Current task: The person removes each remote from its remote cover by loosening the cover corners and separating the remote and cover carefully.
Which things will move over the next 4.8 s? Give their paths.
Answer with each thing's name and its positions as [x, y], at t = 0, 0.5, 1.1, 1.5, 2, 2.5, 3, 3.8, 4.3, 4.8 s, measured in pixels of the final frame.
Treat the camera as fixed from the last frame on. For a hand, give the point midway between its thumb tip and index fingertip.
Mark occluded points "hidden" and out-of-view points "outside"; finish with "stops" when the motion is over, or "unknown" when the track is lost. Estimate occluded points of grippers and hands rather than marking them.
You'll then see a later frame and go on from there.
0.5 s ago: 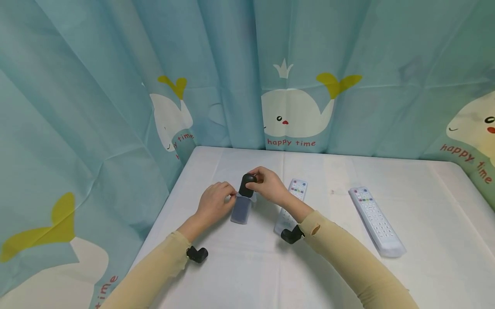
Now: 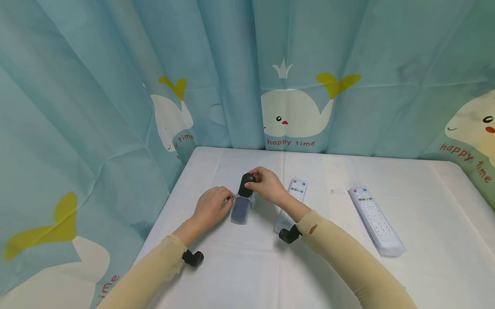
black remote control: [244, 197] [248, 192] [247, 193] [246, 195] [244, 195] [243, 195] [247, 190] [250, 189] stops
left hand: [232, 199] [249, 201] [250, 207] [240, 199] [235, 197] [234, 196] [234, 199] [253, 204] [252, 205] [237, 198]

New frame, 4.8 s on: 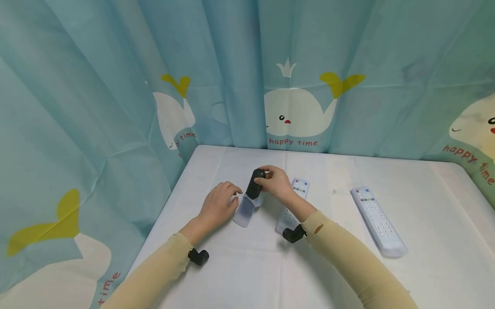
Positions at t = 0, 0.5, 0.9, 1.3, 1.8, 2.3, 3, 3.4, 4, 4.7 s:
black remote control: [253, 191] [250, 191] [252, 188] [255, 185] [255, 185] [256, 184] stops
left hand: [239, 197] [238, 199] [238, 199] [242, 195] [255, 203] [245, 194] [238, 197] [250, 196] [254, 203] [242, 206]
right hand: [257, 175] [253, 174] [257, 171] [261, 169] [259, 170] [262, 168] [265, 165] [263, 167] [264, 165] [265, 163]

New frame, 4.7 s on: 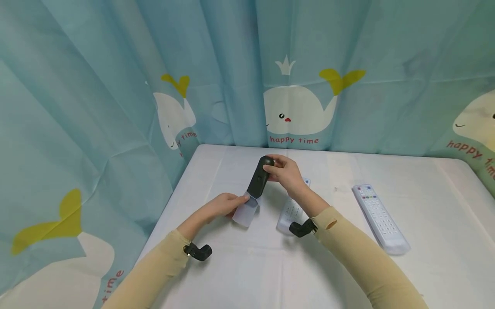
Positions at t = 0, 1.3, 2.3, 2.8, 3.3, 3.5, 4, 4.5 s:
black remote control: [258, 180] [255, 182] [256, 182] [259, 179] [257, 181] [258, 181] [259, 177] [276, 157]
left hand: [243, 205] [250, 192] [251, 198] [249, 200] [251, 196] [251, 197] [249, 197] [244, 199]
right hand: [265, 161] [257, 170] [259, 170] [264, 165] [261, 168] [261, 170] [261, 168] [281, 151]

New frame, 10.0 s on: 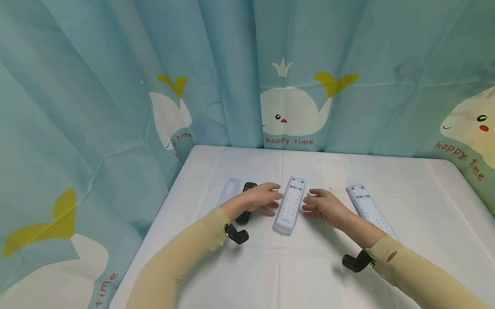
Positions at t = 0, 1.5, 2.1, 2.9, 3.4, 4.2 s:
short white remote in translucent cover: [289, 205] [293, 204] [292, 194] [290, 184] [288, 181] [289, 180]
left hand: [282, 192] [286, 197] [286, 185] [285, 176] stops
right hand: [307, 196] [300, 199] [300, 183] [298, 175] stops

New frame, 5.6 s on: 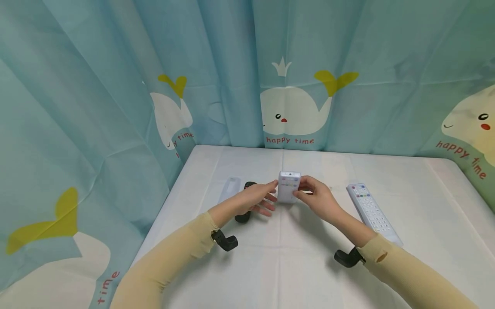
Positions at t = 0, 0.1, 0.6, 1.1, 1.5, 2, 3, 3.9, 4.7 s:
short white remote in translucent cover: [288, 188] [288, 189] [286, 198] [286, 201] [287, 196] [289, 192] stops
left hand: [277, 187] [277, 189] [281, 195] [281, 196] [282, 189] [286, 190] [285, 188] [284, 189] [289, 176]
right hand: [294, 187] [293, 188] [291, 200] [293, 201] [297, 194] [300, 190] [296, 188] [296, 191] [298, 182]

